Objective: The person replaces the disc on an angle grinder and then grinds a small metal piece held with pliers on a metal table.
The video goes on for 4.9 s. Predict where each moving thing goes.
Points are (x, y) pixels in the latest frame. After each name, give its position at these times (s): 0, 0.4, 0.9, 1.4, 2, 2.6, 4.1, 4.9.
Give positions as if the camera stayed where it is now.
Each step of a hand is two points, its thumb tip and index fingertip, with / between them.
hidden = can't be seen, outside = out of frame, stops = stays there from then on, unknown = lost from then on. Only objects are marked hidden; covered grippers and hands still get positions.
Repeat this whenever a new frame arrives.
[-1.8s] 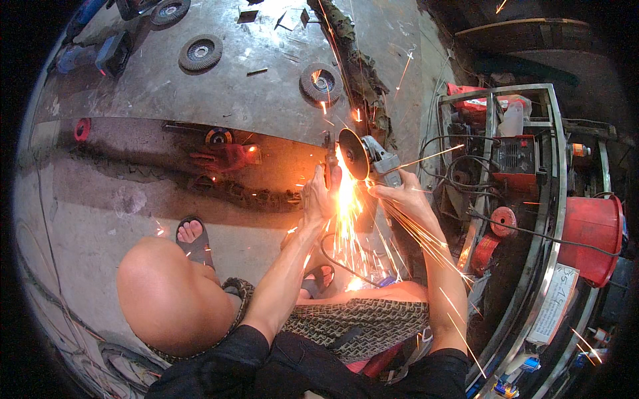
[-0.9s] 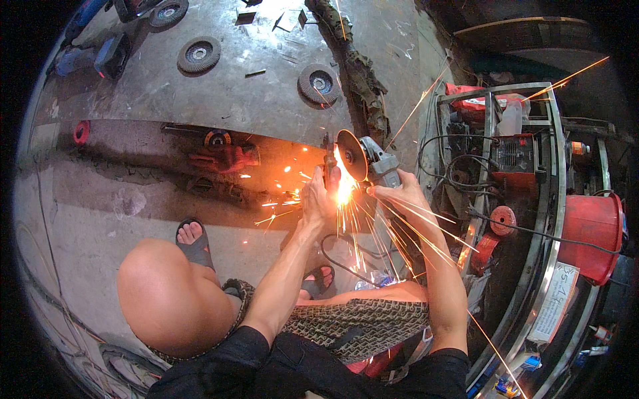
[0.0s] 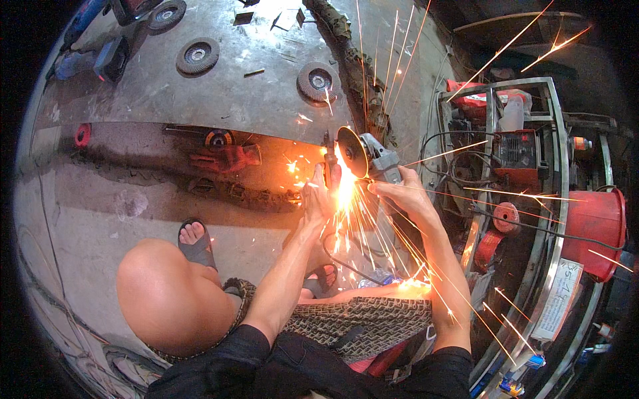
left hand: (339, 168)/(327, 173) (339, 167)/(327, 167) (338, 168)/(322, 171) (337, 167)/(327, 175) (338, 167)/(327, 170) (337, 167)/(326, 173) (325, 164)/(345, 171) (328, 167)/(347, 174)

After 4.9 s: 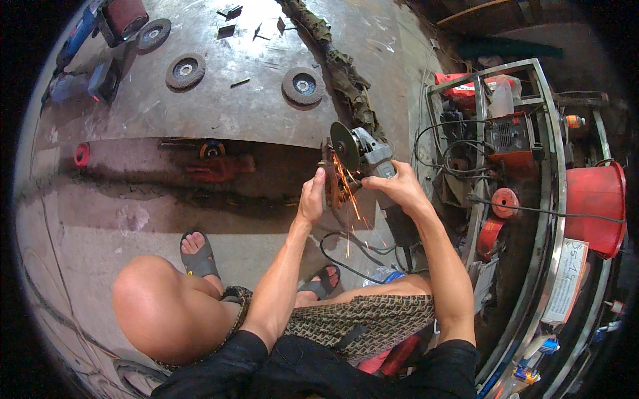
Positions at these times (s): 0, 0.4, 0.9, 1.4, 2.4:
grey and black angle grinder: (376, 161) (376, 162) (392, 159) (401, 146) (420, 129)
pliers with small metal piece: (326, 168) (323, 166) (319, 150) (225, 101) (180, 102)
left hand: (320, 169)/(339, 175) (318, 170)/(336, 180) (327, 155)/(326, 172) (236, 107)/(200, 112) (191, 90)/(166, 84)
right hand: (367, 182)/(372, 171) (366, 182)/(368, 175) (382, 163)/(387, 157) (397, 140)/(395, 140) (433, 111)/(415, 108)

